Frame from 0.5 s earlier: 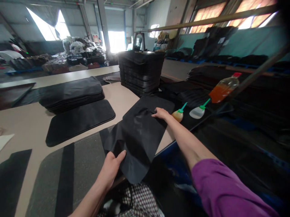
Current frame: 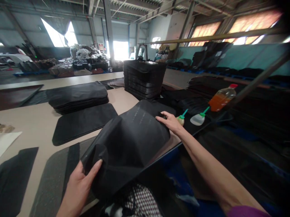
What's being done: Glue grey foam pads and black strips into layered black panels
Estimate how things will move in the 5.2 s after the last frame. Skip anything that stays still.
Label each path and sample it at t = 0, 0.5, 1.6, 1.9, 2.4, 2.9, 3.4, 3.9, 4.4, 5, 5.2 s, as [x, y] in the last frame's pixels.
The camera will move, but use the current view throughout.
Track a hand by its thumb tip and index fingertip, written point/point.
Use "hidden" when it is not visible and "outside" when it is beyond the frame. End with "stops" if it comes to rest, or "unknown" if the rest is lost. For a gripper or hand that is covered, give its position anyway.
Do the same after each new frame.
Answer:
black printed fabric sheet: [128, 148] [80, 163] [94, 163] [94, 163] [94, 163] [97, 164] [97, 163] [95, 166] [93, 164] [97, 166] [98, 164]
left hand: [101, 161]/[97, 151] [11, 190]/outside [51, 182]/[53, 175] [52, 182]/[54, 175] [53, 182]/[55, 175] [53, 183]/[54, 176] [62, 185]/[59, 168] [73, 183]/[75, 164] [70, 184]/[74, 164] [75, 155]/[74, 144] [66, 157]/[66, 146]
right hand: [157, 117]/[158, 116] [127, 137]/[126, 128] [126, 149]/[124, 144] [126, 149]/[124, 144] [125, 150]/[124, 145] [125, 153]/[124, 143] [127, 153]/[123, 149] [129, 148]/[124, 144] [101, 173]/[107, 151] [111, 138]/[113, 128] [116, 135]/[116, 128]

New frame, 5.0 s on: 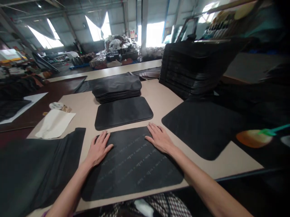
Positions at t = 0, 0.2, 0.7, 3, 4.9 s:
black printed fabric sheet: [130, 162] [132, 160] [133, 155] [130, 110] [130, 110]
plain black panel: [23, 175] [23, 175] [23, 175] outside outside
left hand: [111, 144]/[110, 133] [104, 144]/[104, 134] [102, 143]/[100, 136] [61, 167]/[57, 162] [35, 183]/[30, 178]
right hand: [145, 137]/[147, 126] [151, 134]/[150, 126] [152, 134]/[149, 124] unknown

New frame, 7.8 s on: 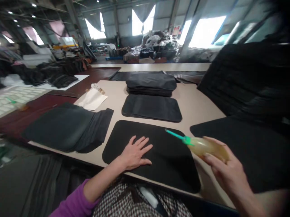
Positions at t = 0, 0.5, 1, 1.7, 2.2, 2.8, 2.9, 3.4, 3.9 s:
amber glue bottle with green nozzle: hidden [119, 148] [114, 144] [130, 125] [185, 137] [211, 150] [217, 158] outside [163, 188]

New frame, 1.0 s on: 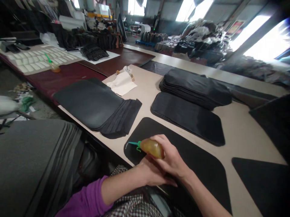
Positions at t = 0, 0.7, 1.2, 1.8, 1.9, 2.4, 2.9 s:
amber glue bottle with green nozzle: [152, 148] [169, 130] [247, 177] outside outside outside outside
left hand: [179, 186]/[174, 164] [182, 186]/[182, 164] [180, 186]/[184, 167] [184, 183]/[189, 167] [184, 183]/[189, 168] [183, 183]/[188, 168] [162, 146]/[162, 140]
right hand: [152, 154]/[151, 140] [168, 133]/[171, 123] [244, 183]/[253, 169] [283, 216]/outside outside outside outside

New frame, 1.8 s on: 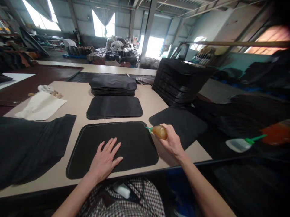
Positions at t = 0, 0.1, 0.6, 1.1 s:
amber glue bottle with green nozzle: [159, 132] [162, 136] [185, 180] [129, 175]
left hand: [122, 157]/[122, 143] [121, 158]/[122, 144] [121, 158]/[122, 144] [86, 144]/[92, 139]
right hand: [158, 135]/[160, 126] [161, 139]/[163, 129] [181, 183]/[186, 170] [128, 181]/[133, 165]

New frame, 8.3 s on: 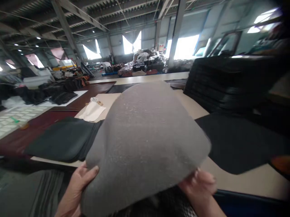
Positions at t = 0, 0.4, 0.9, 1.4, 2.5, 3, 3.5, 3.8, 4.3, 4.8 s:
grey foam pad: [145, 148] [147, 171] [148, 164] [149, 151] [148, 149] [147, 147] [148, 147] [147, 148] stops
left hand: [98, 167]/[100, 157] [110, 156]/[107, 150] [109, 154]/[107, 154] [115, 146]/[113, 146] [117, 143]/[113, 142] [118, 144]/[113, 143] [116, 142]/[110, 141] [116, 143]/[111, 143] stops
right hand: [191, 161]/[169, 144] [190, 158]/[183, 155] [186, 157]/[184, 160] [181, 143]/[182, 142] [178, 143]/[182, 138] [177, 145]/[183, 138] [178, 143]/[184, 137] [177, 145]/[183, 139] [176, 146]/[182, 140] [175, 150]/[173, 144]

